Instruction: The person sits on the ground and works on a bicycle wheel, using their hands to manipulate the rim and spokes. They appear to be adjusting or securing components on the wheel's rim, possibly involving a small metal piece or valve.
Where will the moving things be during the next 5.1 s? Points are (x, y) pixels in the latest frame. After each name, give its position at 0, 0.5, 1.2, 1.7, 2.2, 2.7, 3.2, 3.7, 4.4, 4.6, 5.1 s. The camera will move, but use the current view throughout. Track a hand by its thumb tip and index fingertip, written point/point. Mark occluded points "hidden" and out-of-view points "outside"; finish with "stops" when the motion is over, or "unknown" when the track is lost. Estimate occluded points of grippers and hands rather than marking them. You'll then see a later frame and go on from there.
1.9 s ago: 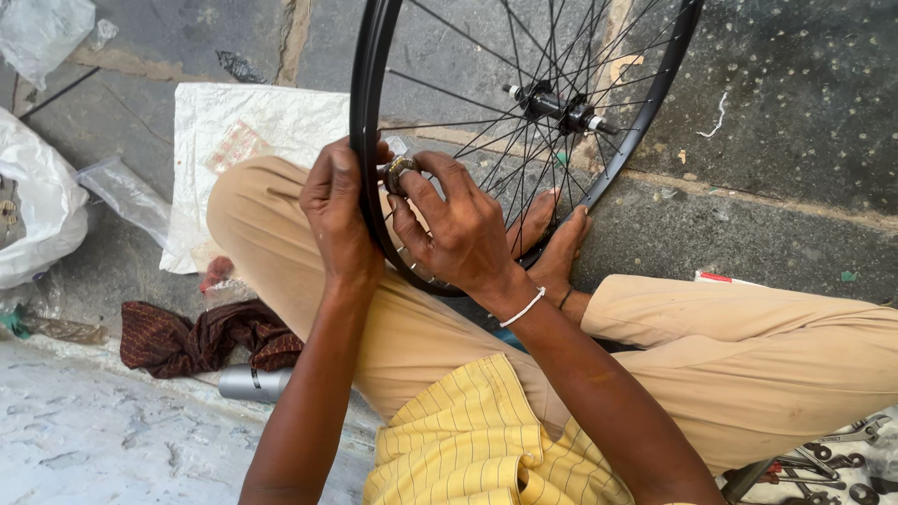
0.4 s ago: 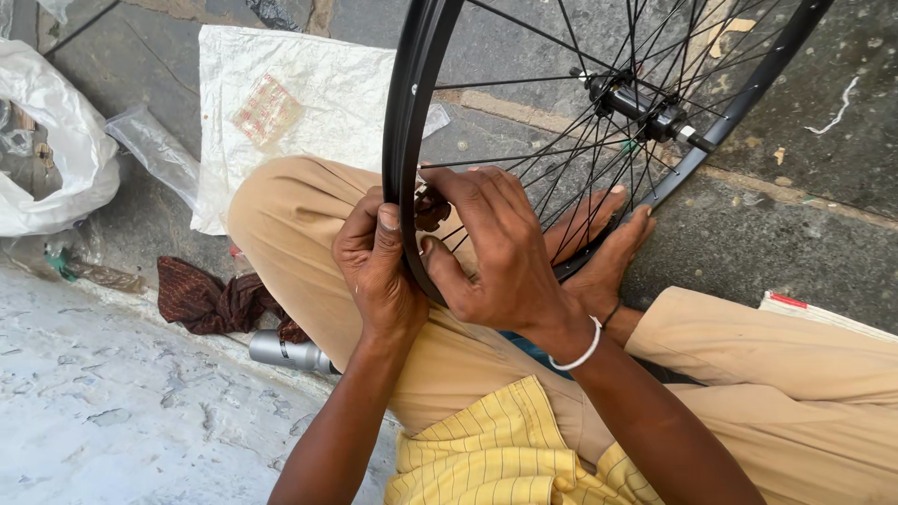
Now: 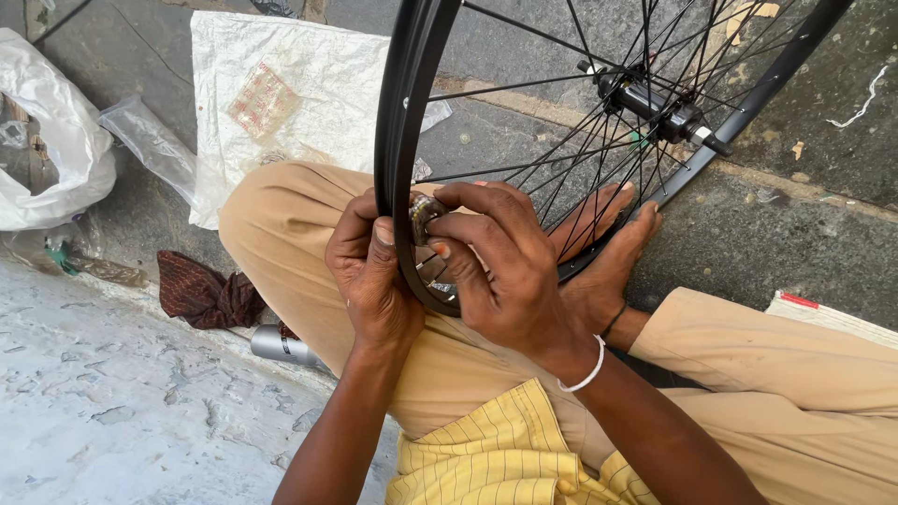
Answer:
round metal spoke wrench: (427, 217) (425, 224) (413, 209) (420, 205) (420, 220) (420, 216) (489, 203) (421, 234) (428, 225) (433, 228) (431, 220)
left hand: (380, 224)/(396, 212) (376, 223)/(399, 204) (366, 209)/(390, 192) (365, 209)/(395, 198) (374, 213)/(396, 195) (368, 207)/(394, 196) (351, 192)/(394, 211) (373, 213)/(403, 219) (381, 217)/(406, 213) (387, 217)/(418, 210) (389, 219)/(410, 200)
right hand: (429, 235)/(436, 209) (426, 234)/(437, 213) (415, 226)/(431, 198) (421, 227)/(436, 207) (424, 226)/(438, 205) (420, 231)/(432, 202) (478, 230)/(505, 195) (431, 256)/(428, 205) (434, 232)/(436, 196) (434, 245)/(445, 186) (439, 224)/(438, 171)

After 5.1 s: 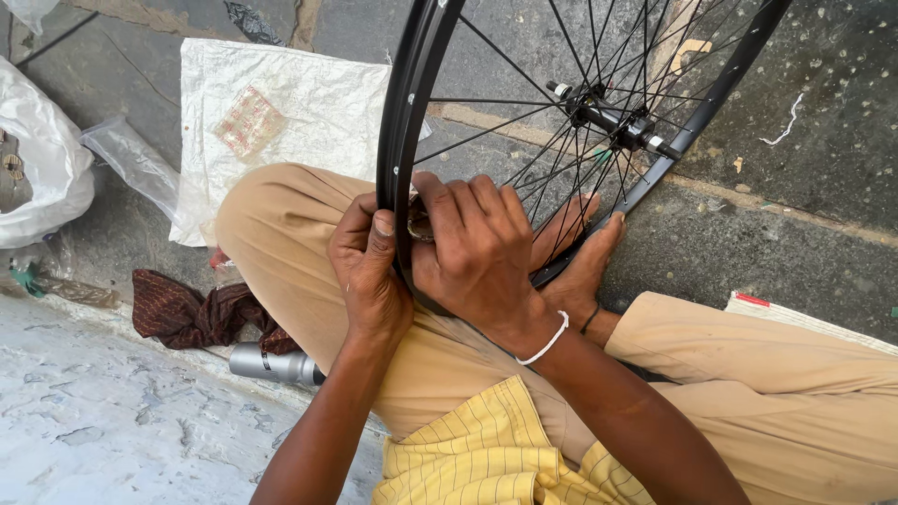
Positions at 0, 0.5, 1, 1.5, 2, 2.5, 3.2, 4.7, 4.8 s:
black spoked bicycle wheel: (600, 116) (596, 117) (596, 117) (589, 114) (589, 121) (582, 116) (586, 113) stops
round metal spoke wrench: (421, 216) (420, 217) (420, 223) (413, 213) (434, 183) (399, 188) stops
left hand: (383, 215)/(402, 200) (381, 215)/(395, 200) (380, 216)/(395, 204) (345, 177)/(384, 179) (365, 196)/(394, 216) (356, 191)/(370, 185) (360, 192)/(368, 179) stops
right hand: (429, 221)/(428, 171) (429, 224)/(429, 183) (428, 228)/(430, 190) (419, 232)/(418, 198) (433, 207)/(447, 171) (411, 209)/(401, 166) (408, 199)/(413, 164) (414, 198)/(412, 158) (413, 196)/(402, 148)

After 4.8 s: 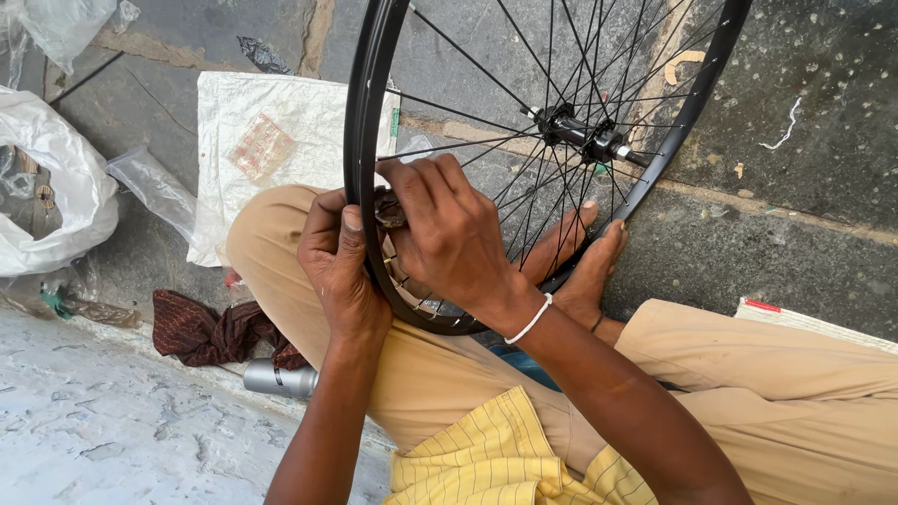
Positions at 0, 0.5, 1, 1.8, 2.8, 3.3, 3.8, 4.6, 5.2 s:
round metal spoke wrench: (389, 209) (393, 210) (385, 207) (412, 225) (406, 222) (404, 221) (398, 223) (398, 211) (405, 211)
left hand: (351, 213)/(362, 199) (353, 211)/(366, 198) (319, 195)/(360, 180) (365, 216)/(385, 218) (359, 212)/(381, 208) (362, 214)/(385, 217) (341, 205)/(361, 192) (354, 209)/(377, 215) (365, 212)/(379, 197)
right hand: (403, 216)/(390, 171) (400, 215)/(393, 177) (388, 236)/(392, 203) (424, 250)/(407, 198) (418, 235)/(410, 200) (418, 236)/(419, 205) (399, 249)/(396, 201) (409, 238)/(407, 196) (417, 230)/(417, 198)

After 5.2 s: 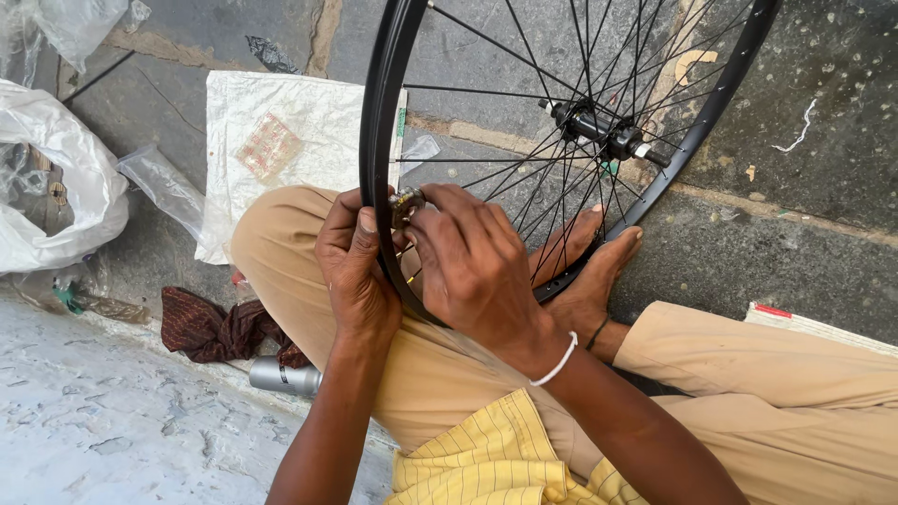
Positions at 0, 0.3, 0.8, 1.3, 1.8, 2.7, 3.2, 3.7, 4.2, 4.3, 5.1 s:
black spoked bicycle wheel: (589, 128) (587, 128) (591, 124) (587, 125) (587, 124) (586, 130) (583, 124) (561, 140) (557, 129) (561, 125) (576, 125)
round metal spoke wrench: (406, 209) (400, 207) (402, 202) (400, 205) (399, 206) (402, 210) (398, 210) (444, 210) (390, 220) (404, 224) (400, 225)
left hand: (366, 211)/(381, 195) (365, 213)/(383, 195) (365, 210)/(383, 193) (361, 209)/(378, 195) (359, 208)/(377, 197) (362, 211)/(379, 199) (345, 198)/(366, 188) (343, 210)/(385, 227) (363, 215)/(390, 209) stops
right hand: (418, 229)/(418, 196) (419, 244)/(416, 188) (413, 236)/(407, 180) (406, 219)/(402, 170) (408, 217)/(398, 165) (414, 220)/(414, 194) (402, 222)/(404, 195) (439, 235)/(448, 199) (405, 244)/(401, 213) (406, 230)/(398, 193) (409, 250)/(406, 190)

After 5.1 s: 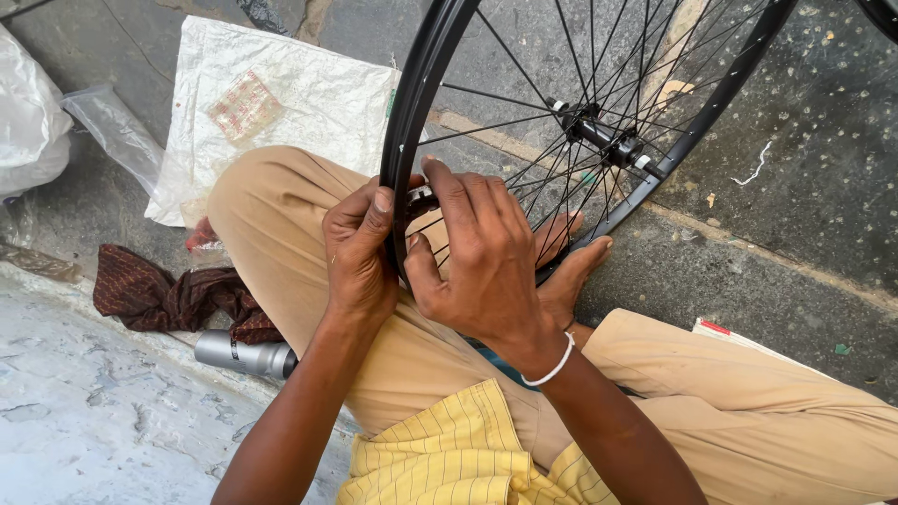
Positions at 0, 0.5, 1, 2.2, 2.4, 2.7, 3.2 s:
round metal spoke wrench: (421, 205) (419, 204) (420, 205) (417, 187) (417, 176) stops
left hand: (382, 192)/(406, 190) (380, 195)/(402, 187) (375, 197)/(393, 196) (364, 171)/(384, 172) (368, 176)/(388, 172) (369, 178)/(381, 167) (367, 179)/(380, 163)
right hand: (424, 231)/(434, 170) (426, 222)/(430, 167) (424, 217)/(434, 177) (415, 207)/(416, 160) (417, 184)/(421, 146) (430, 214)/(436, 173) (424, 211)/(429, 172)

